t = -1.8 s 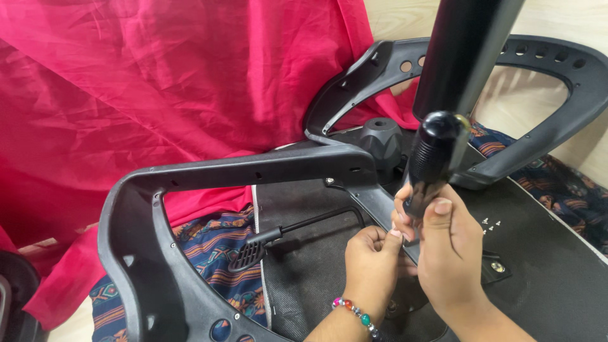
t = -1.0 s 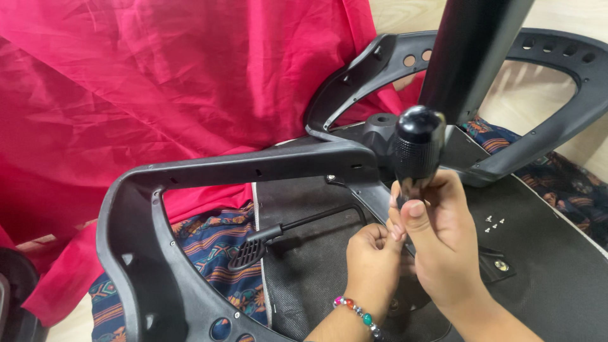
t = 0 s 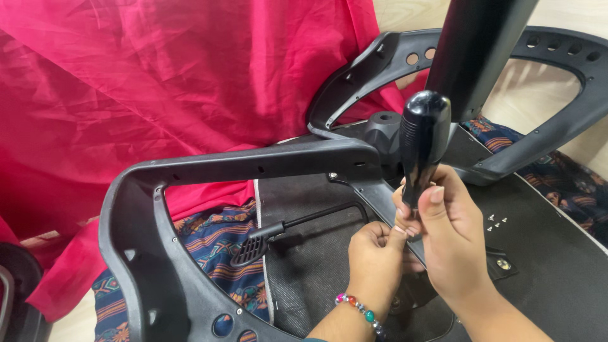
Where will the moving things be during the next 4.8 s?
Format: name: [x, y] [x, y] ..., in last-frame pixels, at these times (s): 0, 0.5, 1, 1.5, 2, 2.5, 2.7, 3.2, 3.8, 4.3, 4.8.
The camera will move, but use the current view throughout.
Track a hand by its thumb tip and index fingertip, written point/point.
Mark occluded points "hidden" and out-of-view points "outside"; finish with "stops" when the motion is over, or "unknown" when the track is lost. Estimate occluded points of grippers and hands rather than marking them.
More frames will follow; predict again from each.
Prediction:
black-handled screwdriver: [419, 169] [378, 188] [402, 178] [408, 169] [418, 173] [414, 179] [394, 186] [421, 191] [414, 182] [417, 173] [424, 178]
right hand: [437, 186]/[410, 189] [385, 217]/[387, 188] [425, 191]/[385, 198] [419, 194]/[393, 188] [414, 200]/[410, 182] [404, 215]/[416, 178] [408, 215]/[397, 205] [401, 217]/[420, 191] [427, 203]/[393, 191] [426, 201]/[401, 193] [403, 213]/[404, 194]

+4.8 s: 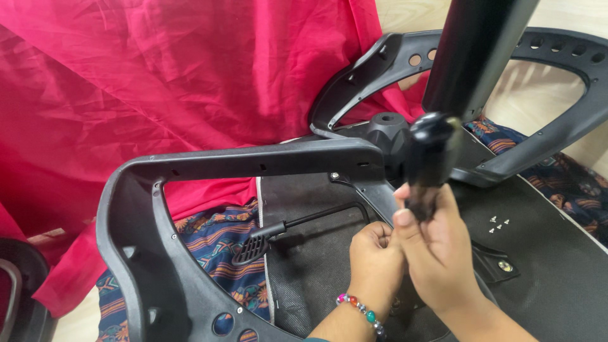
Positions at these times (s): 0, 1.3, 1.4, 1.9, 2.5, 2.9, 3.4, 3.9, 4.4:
black-handled screwdriver: [425, 179] [413, 174] [415, 174] [437, 184] [437, 171] [461, 168] [450, 178] [462, 177] [462, 173]
right hand: [403, 213]/[405, 195] [414, 211]/[405, 187] [414, 214]/[401, 187] [408, 215]/[419, 188] [426, 207]/[414, 180] [427, 199]/[424, 181] [419, 207]/[407, 184] [426, 204]/[436, 183] [433, 201]/[436, 182]

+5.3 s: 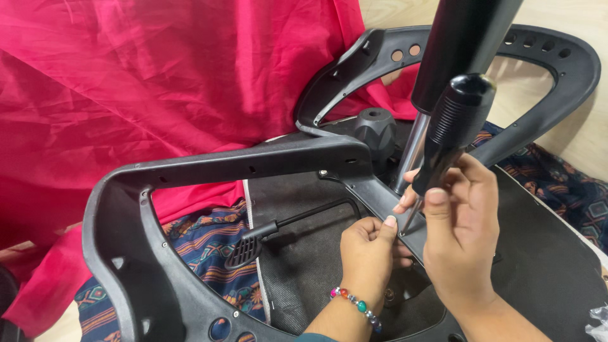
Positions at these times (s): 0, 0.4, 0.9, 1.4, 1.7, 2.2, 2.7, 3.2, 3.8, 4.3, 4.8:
black-handled screwdriver: [440, 152] [450, 167] [459, 154] [519, 154] [530, 156] [547, 161] [562, 168] [498, 181] [440, 204] [430, 218] [465, 210]
black plastic chair armrest: [252, 166] [253, 166] [254, 165] [253, 165] [255, 165] [256, 167] [251, 175] [260, 188] [253, 181] [255, 174] [256, 174]
left hand: [392, 216]/[398, 235] [392, 217]/[399, 234] [394, 218]/[399, 234] [393, 219]/[399, 234] [396, 217]/[400, 235] [429, 233]/[421, 215] [411, 227]/[407, 219] [399, 216]/[396, 207] [391, 222]/[385, 211] [390, 220]/[394, 218] [389, 224]/[401, 227]
right hand: [432, 190]/[443, 158] [411, 194]/[418, 167] [437, 189]/[458, 164] [495, 178]/[481, 160] [506, 176]/[490, 164] [511, 177]/[499, 167] [544, 180]/[521, 169] [456, 184]/[460, 185] [405, 229]/[402, 229] [400, 237]/[403, 224] [424, 223]/[427, 224]

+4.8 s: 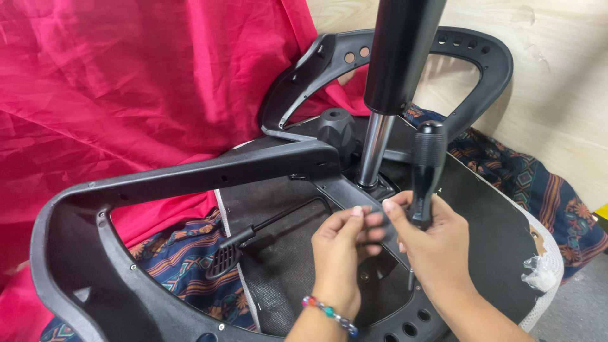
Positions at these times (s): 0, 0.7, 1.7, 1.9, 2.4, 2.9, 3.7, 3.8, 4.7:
black-handled screwdriver: [424, 190] [499, 184] [480, 182] [500, 174] [488, 172] [481, 182] [485, 166] [476, 164] [412, 167]
black plastic chair armrest: [224, 175] [225, 172] [216, 177] [216, 174] [190, 189] [193, 187] [181, 187] stops
small silver screw: hidden [419, 286] [414, 282] [414, 279] [395, 235] [393, 235] [389, 235] [390, 235] [385, 247]
left hand: [358, 210]/[369, 212] [421, 250]/[397, 234] [415, 245]/[387, 237] [414, 241]/[386, 235] [386, 204]/[359, 208] [395, 221]/[356, 209] [403, 246]/[381, 230] stops
right hand: [389, 206]/[392, 206] [466, 189]/[466, 187] [457, 181]/[462, 195] [494, 160]/[481, 173] [479, 167]/[454, 170] [440, 172]/[433, 167] [452, 185]/[444, 171] [444, 188]/[436, 173] [392, 207]/[393, 156]

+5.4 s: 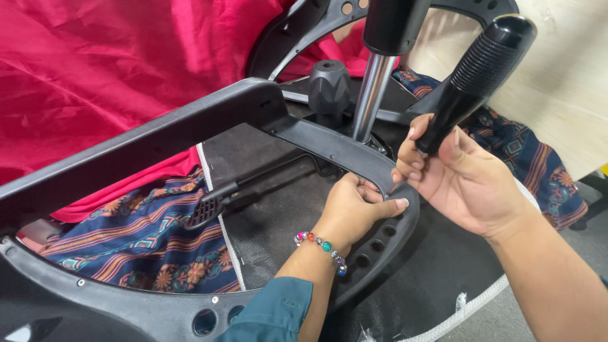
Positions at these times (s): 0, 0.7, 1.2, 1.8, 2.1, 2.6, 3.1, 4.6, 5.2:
black-handled screwdriver: [451, 109] [457, 118] [441, 109] [448, 107] [432, 109] [459, 97] [434, 100] [431, 100] [437, 95]
right hand: [458, 133]/[415, 135] [436, 132]/[422, 159] [459, 114]/[408, 130] [469, 117]/[409, 130] [449, 117]/[404, 138] [485, 105]/[426, 121] [450, 117]/[407, 124] [451, 120]/[410, 110] [437, 117]/[404, 118]

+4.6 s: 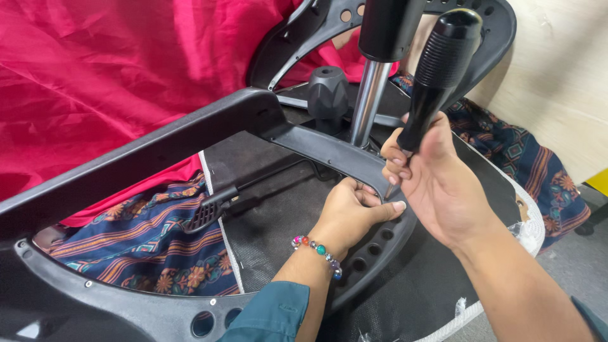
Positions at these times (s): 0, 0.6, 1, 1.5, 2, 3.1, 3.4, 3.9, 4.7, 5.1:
black-handled screwdriver: [426, 106] [431, 102] [437, 104] [444, 110] [421, 124] [457, 130] [462, 125] [431, 128] [451, 132] [456, 134]
right hand: [445, 126]/[405, 117] [431, 123]/[400, 125] [424, 138]/[403, 127] [414, 142]/[409, 129] [402, 167]/[395, 138] [419, 172]/[414, 142] [427, 162]/[419, 155] [409, 172]/[409, 155] [416, 174]/[422, 135] [430, 176]/[425, 128]

